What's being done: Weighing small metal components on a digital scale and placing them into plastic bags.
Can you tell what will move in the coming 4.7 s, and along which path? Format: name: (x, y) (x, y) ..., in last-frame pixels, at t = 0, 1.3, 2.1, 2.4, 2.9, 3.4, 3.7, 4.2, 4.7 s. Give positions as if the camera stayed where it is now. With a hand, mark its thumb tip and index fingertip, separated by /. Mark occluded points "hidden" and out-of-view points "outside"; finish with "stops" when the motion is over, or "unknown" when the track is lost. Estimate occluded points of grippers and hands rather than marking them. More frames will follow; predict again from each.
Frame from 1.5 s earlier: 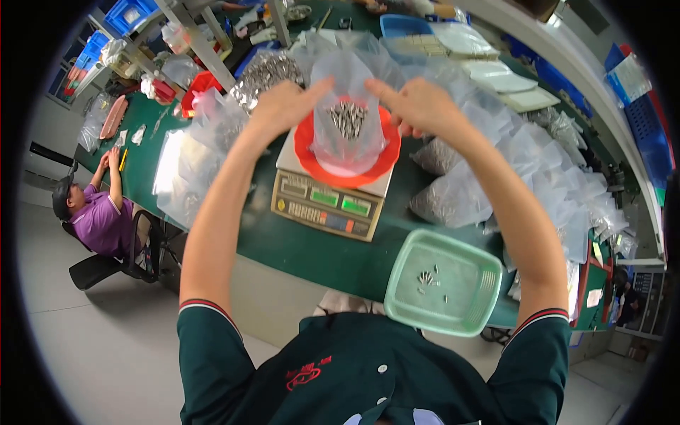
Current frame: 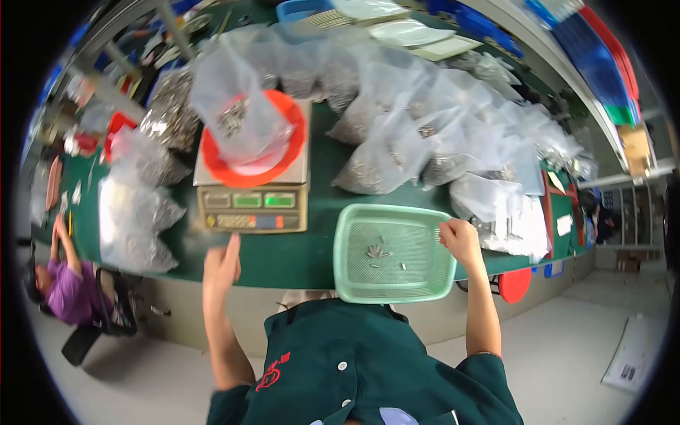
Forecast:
handful of small metal pins: hidden hidden (487, 202) (501, 207) (304, 68) (241, 98) hidden hidden hidden
left hand: (232, 236)/(231, 271) (289, 304)/(290, 323) (301, 290)/(293, 305) (305, 282)/(297, 295) (275, 292)/(271, 303) (253, 304)/(255, 318) (255, 305)/(258, 318) (271, 290)/(268, 302) (281, 289)/(276, 302)
right hand: (440, 223)/(443, 233) (445, 180)/(452, 170) (487, 187)/(484, 192) (500, 191)/(494, 196) (259, 55)/(258, 75) (216, 94)/(225, 99) (201, 90)/(214, 86) (448, 186)/(443, 177) (459, 200)/(453, 192)

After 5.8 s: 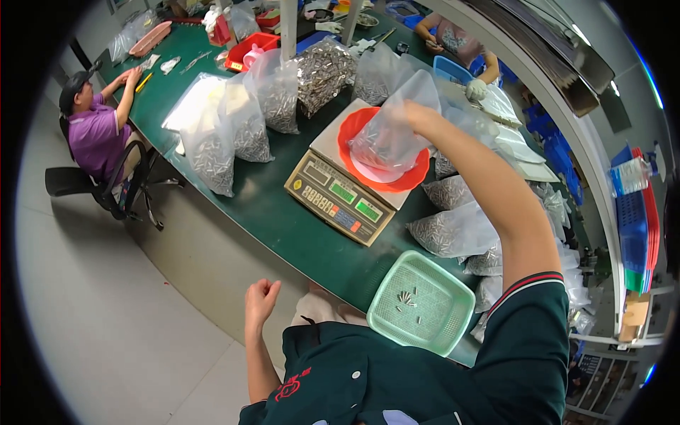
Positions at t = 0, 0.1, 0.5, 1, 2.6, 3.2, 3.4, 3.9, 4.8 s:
translucent plastic bag of metal pins: (391, 133) (391, 133) (391, 133) (391, 133) (391, 133) (391, 133) (391, 133) (404, 129) (448, 139)
small bunch of metal pins: hidden hidden hidden (421, 105) (429, 292) (434, 299) (434, 299) hidden hidden
left hand: (275, 283)/(269, 294) (271, 284)/(264, 296) (272, 280)/(265, 292) (280, 269)/(272, 282) (304, 266)/(289, 273) (308, 195)/(291, 203) (376, 100)/(341, 109) (402, 101)/(372, 101) (381, 59)/(381, 64)
right hand: (386, 126)/(389, 125) (382, 113)/(386, 117) (392, 109)/(394, 108) (417, 101)/(408, 99) (435, 285)/(425, 282) (462, 239)/(451, 241) (445, 137)/(452, 145) (419, 112)/(424, 115) (496, 132)/(472, 153)

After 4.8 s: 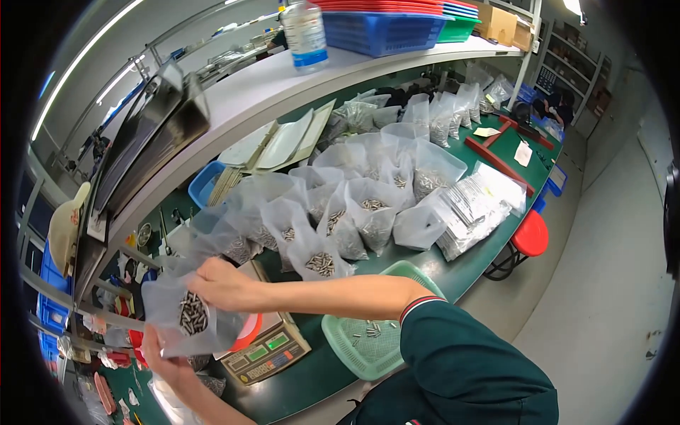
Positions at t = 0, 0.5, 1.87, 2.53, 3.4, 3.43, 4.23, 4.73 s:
translucent plastic bag of metal pins: (191, 316) (463, 220) (435, 119) (424, 104) (424, 104) (424, 104) hidden hidden
translucent plastic bag of metal pins: (418, 119) (418, 119) (418, 119) (408, 121) (466, 104) (472, 104) (299, 274) (186, 304)
left hand: (140, 333)/(145, 329) (387, 243)/(376, 223) (401, 135)/(394, 135) (400, 105)/(391, 105) (451, 88)/(452, 94) (460, 88)/(461, 93) (237, 245)/(248, 257) (152, 306)/(160, 310)
right hand: (181, 283)/(202, 301) (476, 159)/(488, 196) (429, 131)/(437, 141) (412, 116)/(416, 116) (486, 102)/(493, 105) (496, 102)/(501, 105) (338, 214)/(357, 224) (188, 276)/(205, 276)

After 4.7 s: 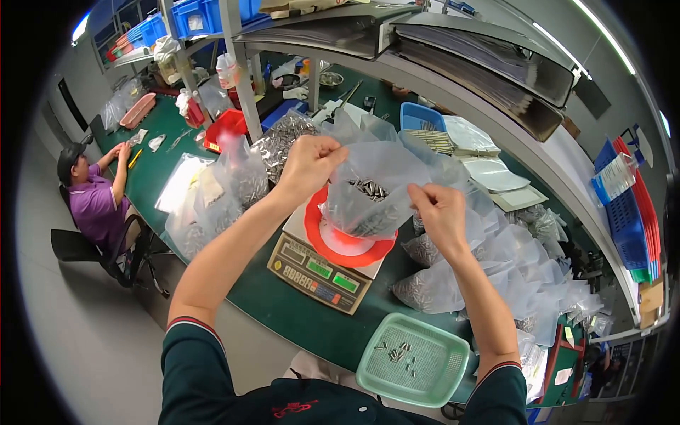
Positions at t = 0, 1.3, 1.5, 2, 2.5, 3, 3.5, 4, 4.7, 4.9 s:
translucent plastic bag of metal pins: (370, 193) (358, 205) (358, 205) (358, 205) (358, 205) (358, 203) (368, 206) (361, 205) stops
handful of small metal pins: hidden hidden hidden hidden hidden hidden hidden (377, 200) (424, 353) (421, 353)
left hand: (344, 152)/(341, 162) (298, 196)/(293, 194) (262, 251)/(262, 249) (270, 274)/(268, 272) (314, 266)/(331, 273) (324, 217)/(362, 222) (337, 218)/(369, 222) (332, 242)/(367, 255) (330, 337)/(347, 345) (326, 334)/(342, 339)
right hand: (411, 189)/(416, 205) (404, 248)/(418, 202) (424, 255)/(436, 219) (441, 276)/(445, 261) (367, 198)/(363, 200) (349, 216)/(353, 209) (353, 205)/(352, 194) (366, 195)/(373, 205) (414, 353)/(414, 357) (410, 353)/(410, 357)

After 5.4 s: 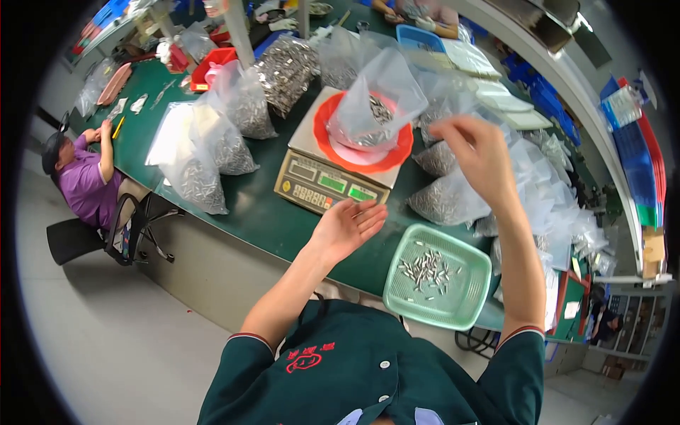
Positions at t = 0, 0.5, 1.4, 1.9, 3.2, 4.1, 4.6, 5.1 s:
handful of small metal pins: hidden hidden (409, 89) (477, 257) (431, 264) hidden hidden hidden
small bunch of metal pins: hidden hidden hidden hidden hidden hidden (395, 111) (414, 199)
left hand: (350, 200)/(371, 203) (348, 128)/(388, 124) (344, 131)/(389, 129) (437, 251)/(452, 262) (425, 275)/(435, 281) (359, 132)/(388, 130) (369, 143)/(411, 149) (407, 173)/(429, 174)
right hand: (443, 131)/(436, 130) (353, 116)/(362, 114) (392, 68)/(394, 83) (480, 235)/(473, 252) (450, 240)/(451, 230) (378, 139)/(368, 137) (395, 104)/(391, 102) (431, 198)/(419, 191)

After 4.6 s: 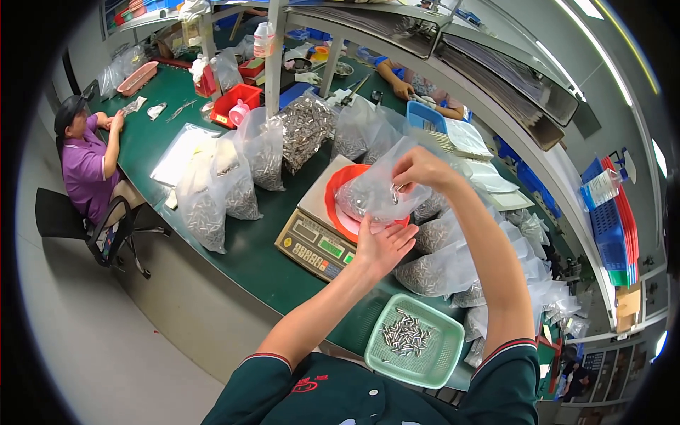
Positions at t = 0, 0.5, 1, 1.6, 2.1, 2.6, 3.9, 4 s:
small bunch of metal pins: (396, 191) (406, 272) (397, 282) (339, 328) (338, 318) (353, 324) (413, 333) (413, 333)
left hand: (368, 215)/(402, 224) (399, 247)/(418, 249) (387, 261)/(409, 263) (338, 314)/(347, 316) (335, 305)/(344, 307) (354, 310)/(362, 313) (407, 339)/(400, 326) (408, 340)/(406, 328)
right hand: (397, 184)/(392, 182) (419, 271)/(409, 264) (416, 279)/(404, 271) (390, 187)/(387, 182) (368, 194)/(365, 185) (375, 185)/(372, 177) (433, 297)/(432, 286) (435, 293)/(434, 282)

